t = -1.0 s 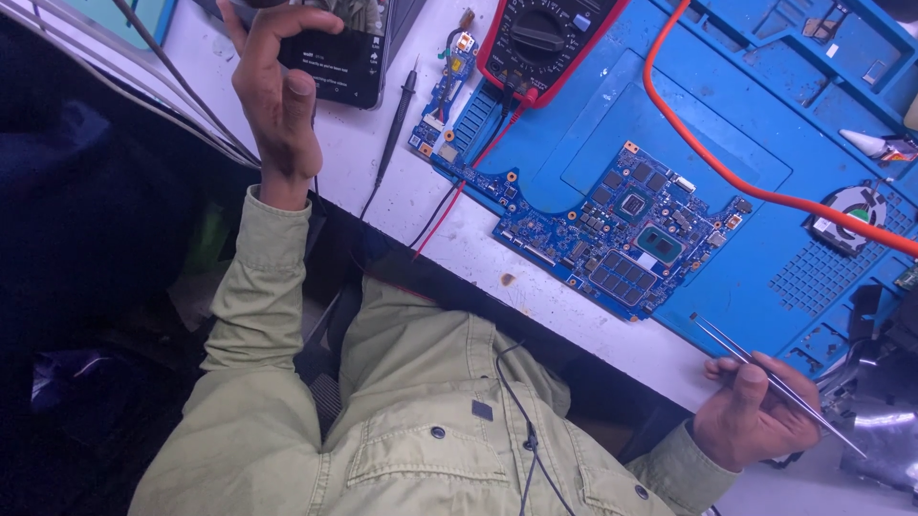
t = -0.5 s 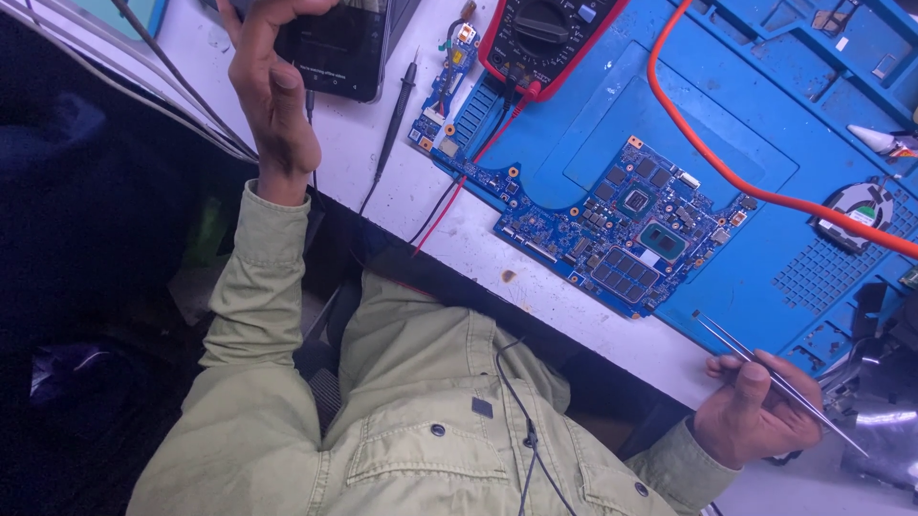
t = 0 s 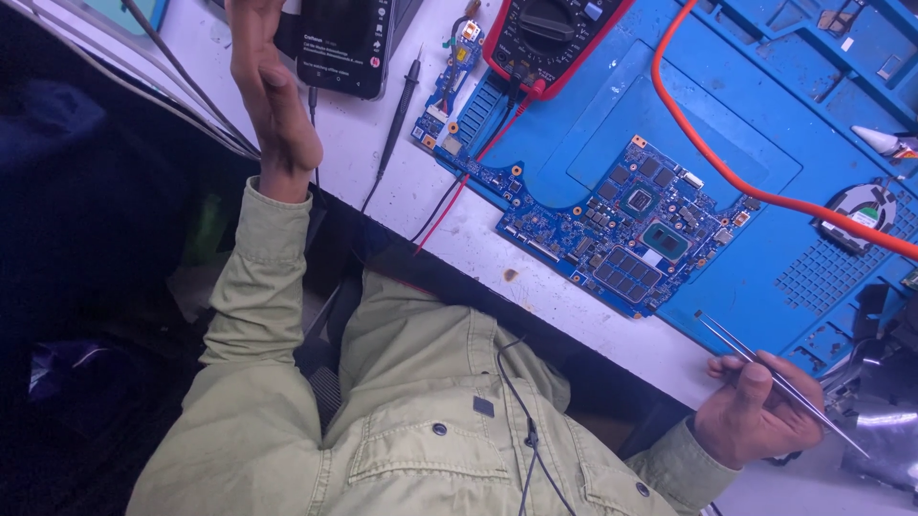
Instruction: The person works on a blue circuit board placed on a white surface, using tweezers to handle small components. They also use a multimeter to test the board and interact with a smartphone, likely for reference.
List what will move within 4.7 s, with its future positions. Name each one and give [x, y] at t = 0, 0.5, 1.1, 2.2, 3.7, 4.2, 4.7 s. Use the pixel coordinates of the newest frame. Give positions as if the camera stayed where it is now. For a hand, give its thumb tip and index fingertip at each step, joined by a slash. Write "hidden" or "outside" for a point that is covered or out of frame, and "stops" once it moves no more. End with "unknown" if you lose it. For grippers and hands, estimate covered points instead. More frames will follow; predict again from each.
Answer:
left hand: [273, 78]/outside [274, 75]/outside [282, 77]/outside [434, 148]/[413, 84] unknown

